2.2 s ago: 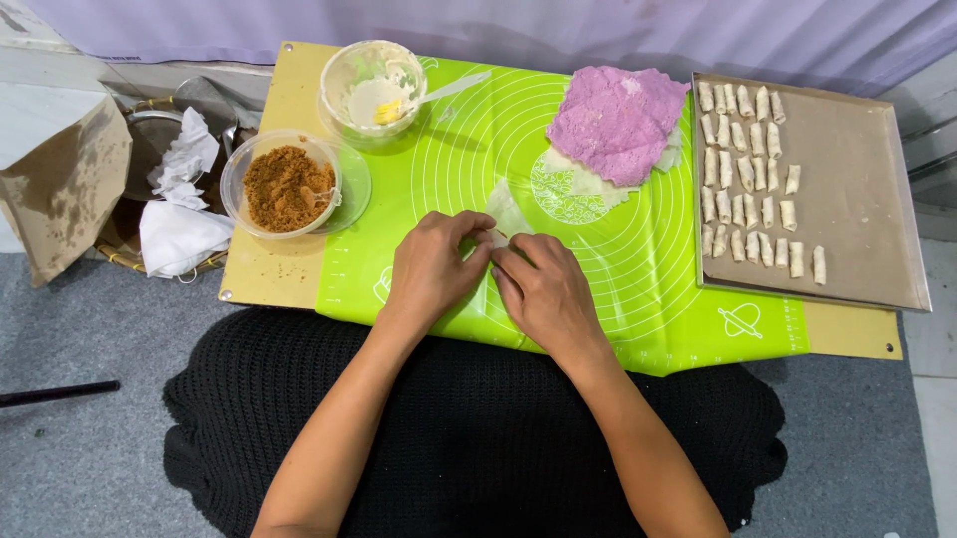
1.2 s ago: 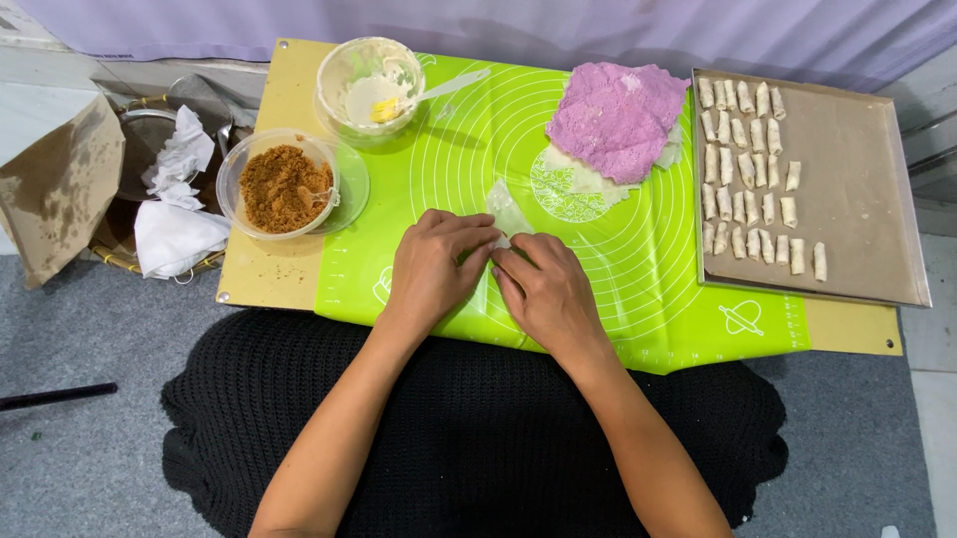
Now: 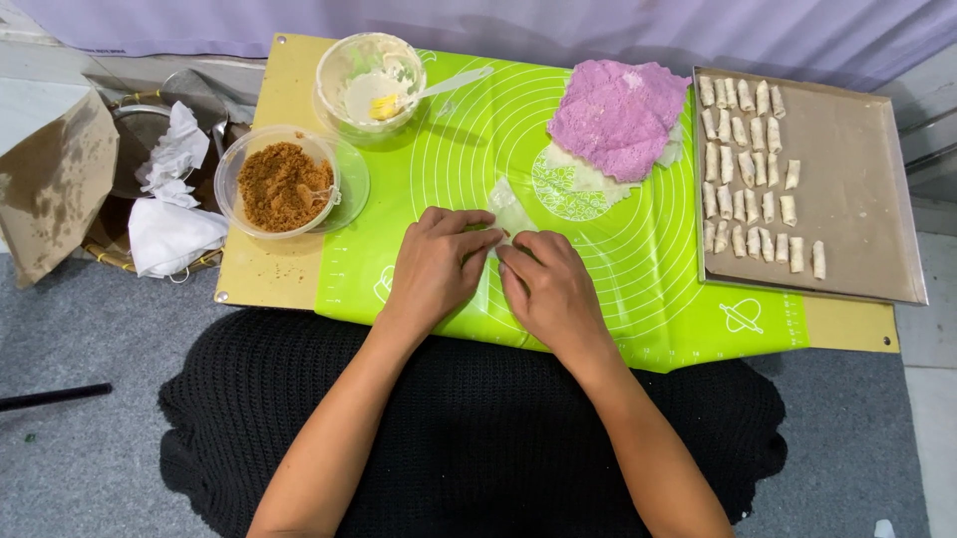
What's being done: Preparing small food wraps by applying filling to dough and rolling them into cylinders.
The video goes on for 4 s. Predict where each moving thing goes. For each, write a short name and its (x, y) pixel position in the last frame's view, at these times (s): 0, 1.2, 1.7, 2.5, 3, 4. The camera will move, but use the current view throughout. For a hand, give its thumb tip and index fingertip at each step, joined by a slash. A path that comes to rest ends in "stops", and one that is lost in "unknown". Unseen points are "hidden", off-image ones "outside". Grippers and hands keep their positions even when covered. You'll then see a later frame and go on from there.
right hand: (507, 266)/(498, 254) (520, 228)/(524, 222) (521, 228)/(513, 212) (514, 238)/(507, 227) (513, 240)/(510, 219) (516, 224)/(510, 213)

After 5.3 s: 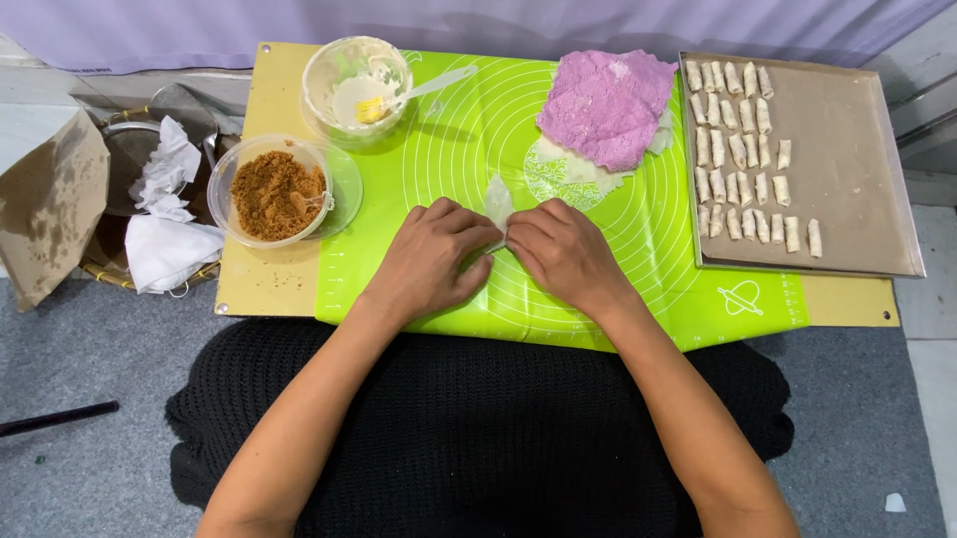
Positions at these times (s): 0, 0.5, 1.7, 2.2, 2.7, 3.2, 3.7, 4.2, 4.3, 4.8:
left hand: (487, 261)/(498, 242) (489, 244)/(487, 235) (481, 246)/(483, 243) (489, 245)/(491, 237) (494, 241)/(496, 239) (489, 239)/(494, 235) stops

